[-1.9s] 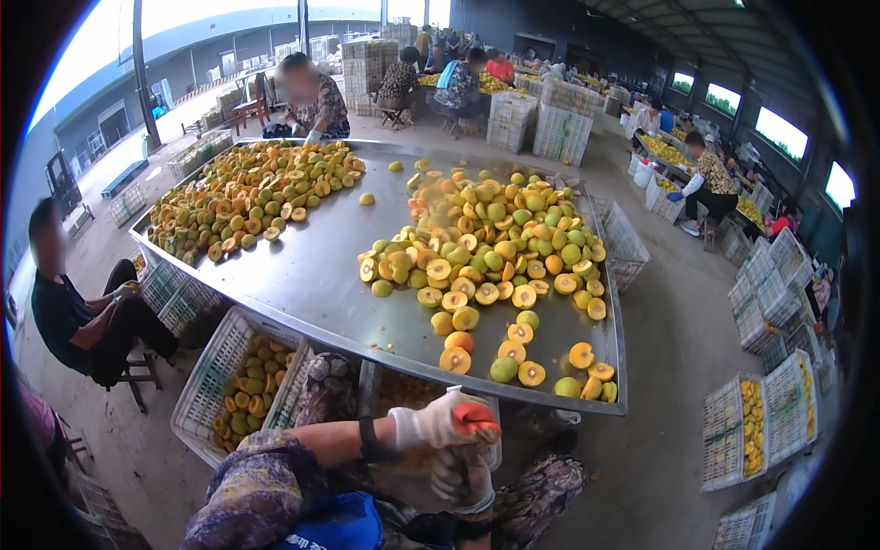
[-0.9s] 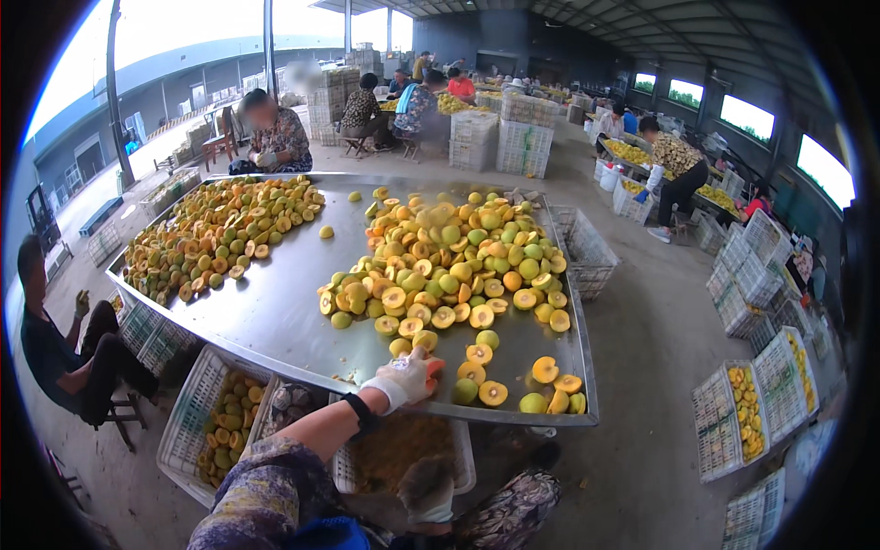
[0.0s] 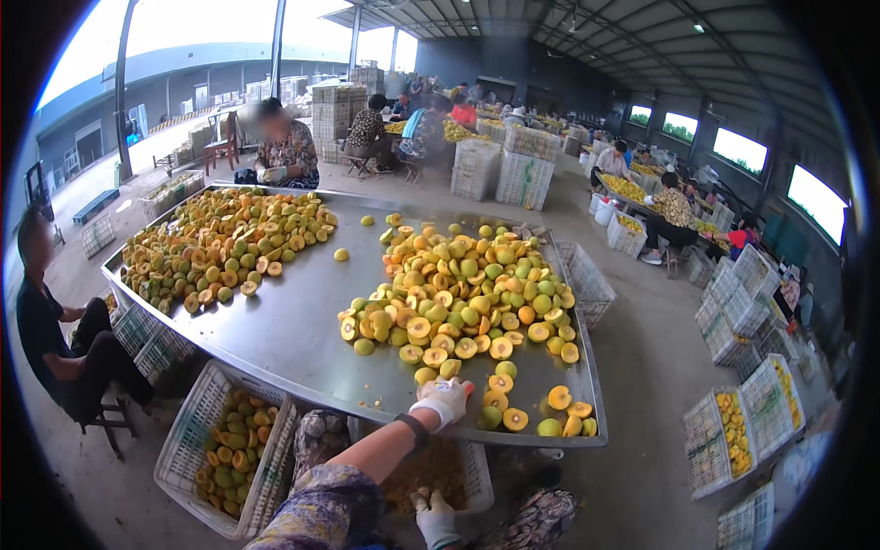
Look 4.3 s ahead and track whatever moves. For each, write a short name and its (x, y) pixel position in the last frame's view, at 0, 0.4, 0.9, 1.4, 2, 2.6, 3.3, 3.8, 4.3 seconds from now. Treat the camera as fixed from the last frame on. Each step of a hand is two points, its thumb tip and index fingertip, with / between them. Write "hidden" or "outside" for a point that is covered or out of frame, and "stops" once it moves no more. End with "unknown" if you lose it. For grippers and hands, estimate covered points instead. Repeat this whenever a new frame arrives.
metal pitting knife: hidden hidden (428, 476) (463, 461) (439, 464) hidden hidden hidden hidden
orange-red peach half: hidden (448, 369) (430, 403) (439, 435) (459, 449) (450, 457) (462, 457) (472, 456) (491, 471)
left hand: (463, 402)/(468, 391) (456, 380)/(460, 354) (408, 381)/(438, 373) (424, 415)/(445, 404) (448, 441)/(462, 429) (454, 450)/(464, 447) (469, 451)/(471, 450) (475, 450)/(478, 455) (497, 472)/(495, 472)
right hand: (412, 493)/(424, 497) (419, 483)/(417, 487) (429, 479)/(415, 484) (459, 471)/(444, 474) (432, 465)/(436, 465) (429, 474)/(422, 470) (443, 477)/(425, 469) (452, 477)/(429, 484) (476, 480)/(454, 505)

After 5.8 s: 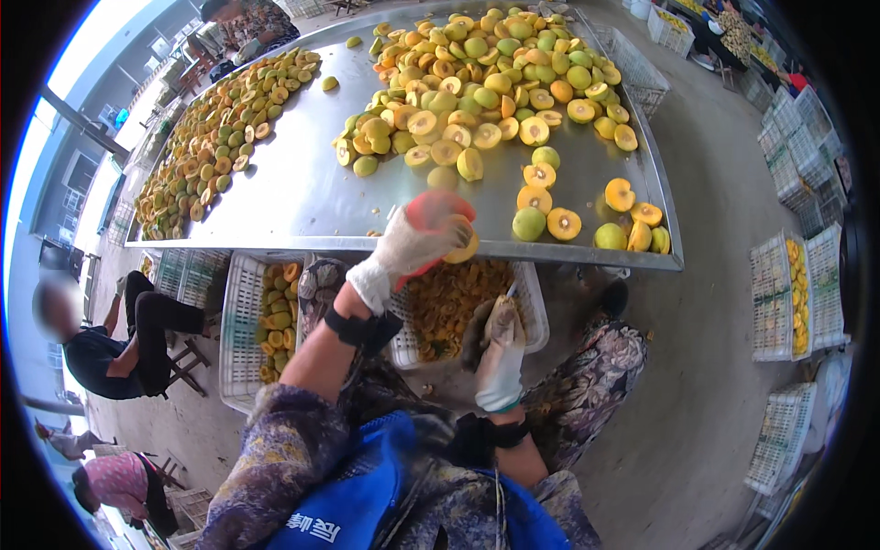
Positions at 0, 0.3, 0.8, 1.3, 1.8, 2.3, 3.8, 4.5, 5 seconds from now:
metal pitting knife: (512, 291) (500, 287) (469, 298) (460, 306) (453, 308) (449, 310) hidden (472, 312) (474, 314)
yellow peach half: (461, 245) (473, 290) (468, 287) (463, 296) (460, 299) (459, 300) (497, 304) hidden hidden
yellow-green peach half: (470, 164) (470, 164) (470, 164) (470, 164) (470, 164) (470, 164) (470, 164) (469, 166) (404, 222)
left hand: (457, 238)/(467, 219) (480, 271)/(486, 260) (455, 262)/(477, 256) (457, 271)/(477, 269) (451, 280)/(472, 277) (447, 285)/(467, 278) (503, 280)/(516, 298) (464, 181)/(472, 149) (463, 204)/(482, 180)
right hand: (508, 304)/(480, 310) (488, 302)/(476, 302) (457, 312)/(461, 310) (451, 316)/(455, 313) (442, 319)/(450, 313) (442, 319)/(447, 313) (508, 318)/(488, 357) (479, 316)/(457, 331) (479, 314)/(456, 333)

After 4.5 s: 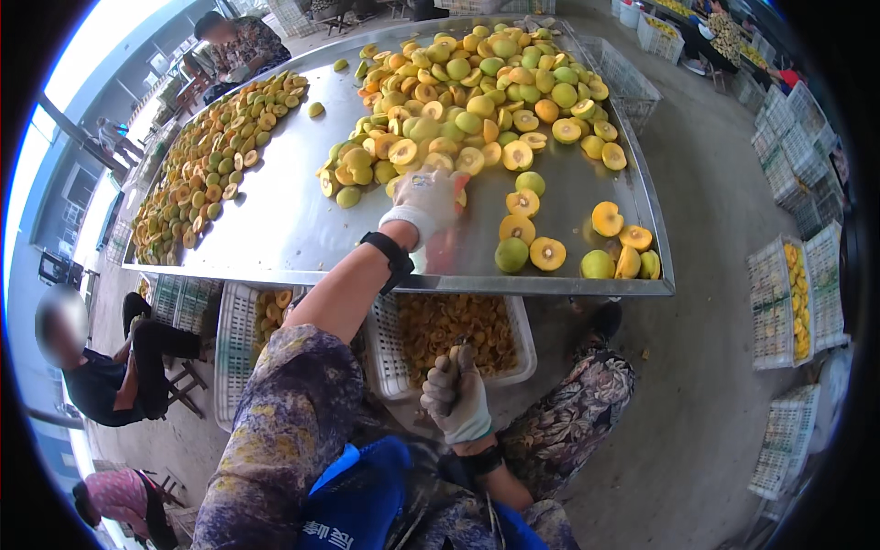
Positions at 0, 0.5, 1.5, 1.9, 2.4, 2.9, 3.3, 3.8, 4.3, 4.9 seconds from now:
green-skinned peach half: (529, 183) (529, 183) (529, 183) (536, 189) (498, 212) (454, 319) (457, 326) (461, 324) (474, 332) hidden
yellow-green peach half: (458, 195) (392, 256) stops
left hand: (454, 209)/(462, 177) (452, 235)/(471, 209) (511, 232)/(513, 222) (528, 200)/(546, 182) (502, 193)/(515, 189) (443, 290)/(475, 288) (443, 307)/(473, 297) (450, 305)/(476, 304) (483, 323)/(491, 324) (486, 343)/(488, 345)
right hand: (468, 346)/(446, 362) (469, 344)/(446, 363) (469, 342)/(444, 359) (473, 345)/(448, 359) (470, 347)/(443, 361) (465, 343)/(451, 347) (452, 347)/(445, 345) (445, 350)/(431, 352) (414, 397)/(436, 349) (459, 359)/(434, 373)

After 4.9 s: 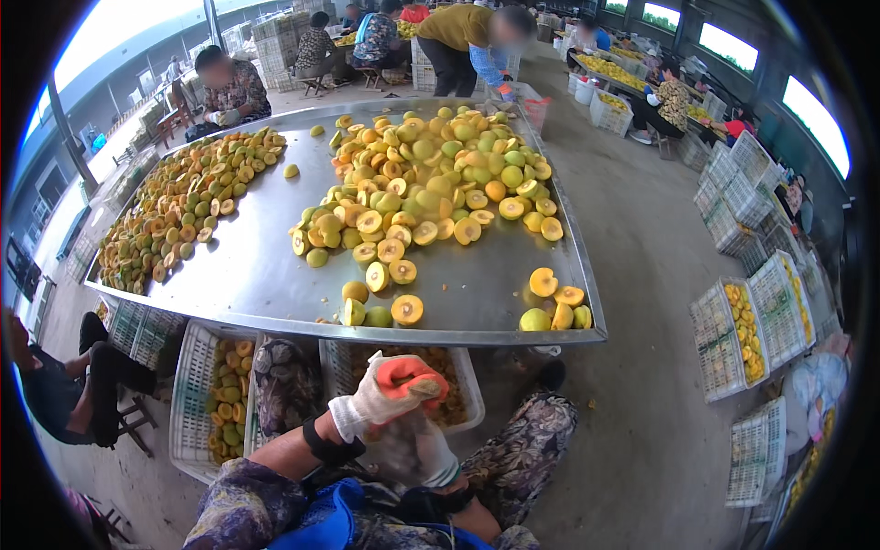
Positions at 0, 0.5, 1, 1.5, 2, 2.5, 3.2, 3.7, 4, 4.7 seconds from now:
metal pitting knife: hidden hidden (438, 386) (426, 389) (416, 392) (425, 377) (437, 384) stops
yellow-green peach half: (352, 313) (352, 313) (352, 313) (355, 318) (357, 324) (360, 333) (403, 394) (400, 395) stops
left hand: (437, 384)/(438, 388) (445, 390)/(447, 392) (321, 297)/(334, 313) (359, 311)/(375, 305) (347, 318)/(363, 314) (358, 320)/(376, 293) (376, 351)/(388, 331) (385, 356)/(423, 362) (381, 352)/(426, 359) (394, 398)/(423, 374)
right hand: (412, 405)/(389, 419) (420, 401)/(393, 406) (456, 396)/(438, 418) (420, 396)/(404, 410) (416, 395)/(397, 407) (429, 386)/(405, 395) (432, 394)/(421, 377) (417, 401)/(423, 379) (415, 406)/(423, 383) (418, 404)/(422, 386)

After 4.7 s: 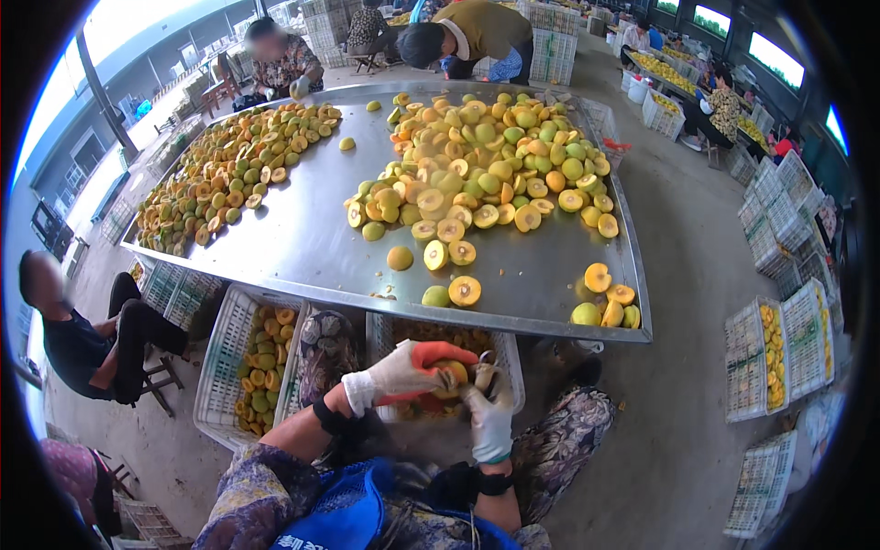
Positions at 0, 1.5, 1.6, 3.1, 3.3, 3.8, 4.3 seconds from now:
metal pitting knife: (485, 368) (457, 369) (457, 369) hidden hidden hidden hidden
yellow-green peach half: (450, 377) (463, 360) (463, 359) hidden (476, 360) hidden hidden
left hand: (444, 378)/(476, 355) (467, 351)/(476, 339) (467, 350)/(476, 337) (483, 353)/(491, 356) (485, 357)/(494, 360) (497, 358)/(501, 362) (491, 343)/(502, 349)
right hand: (466, 386)/(473, 368) (453, 379)/(450, 375) (454, 379)/(452, 374) (476, 376)/(451, 400) (472, 372)/(447, 401) (481, 377)/(457, 404) (477, 372)/(453, 387)

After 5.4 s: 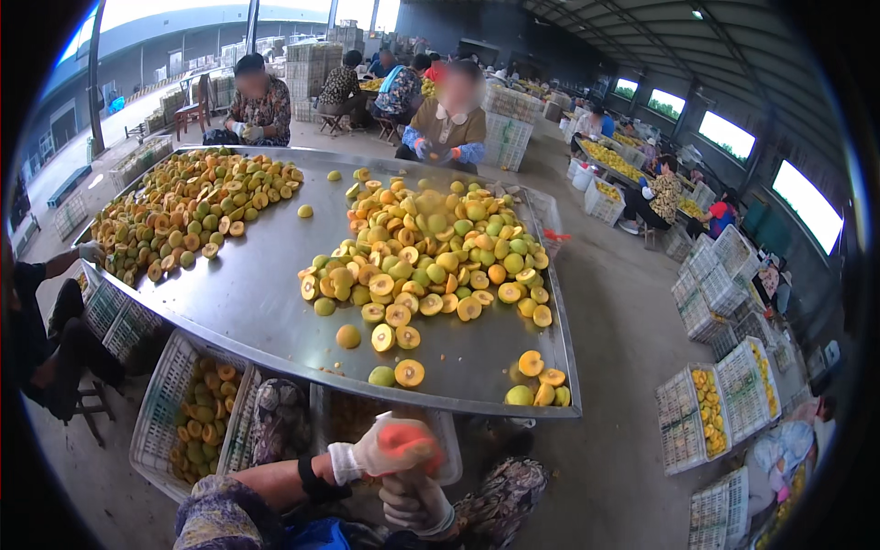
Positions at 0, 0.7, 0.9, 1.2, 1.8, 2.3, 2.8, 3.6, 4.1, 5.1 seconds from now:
metal pitting knife: hidden hidden hidden hidden (411, 426) (435, 428) (426, 434) (390, 441) (383, 449) hidden
yellow-orange peach half: (348, 335) (348, 335) (348, 335) (355, 335) (376, 399) (408, 430) (390, 415) (395, 431) (394, 435) hidden
left hand: (430, 446)/(433, 455) (240, 382)/(235, 376) (325, 346)/(325, 333) (362, 345)/(366, 325) (376, 374)/(392, 365) (405, 421)/(416, 409) (393, 404)/(400, 393) (398, 420)/(414, 420) (400, 415)/(415, 422) (415, 427)/(418, 434)
right hand: (409, 461)/(400, 488) (416, 449)/(410, 458) (417, 448)/(404, 455) (416, 452)/(398, 460) (407, 436)/(391, 447) (432, 436)/(413, 438) (417, 445)/(402, 451) (384, 448)/(382, 449) (382, 452)/(374, 444) (372, 463)/(376, 445)

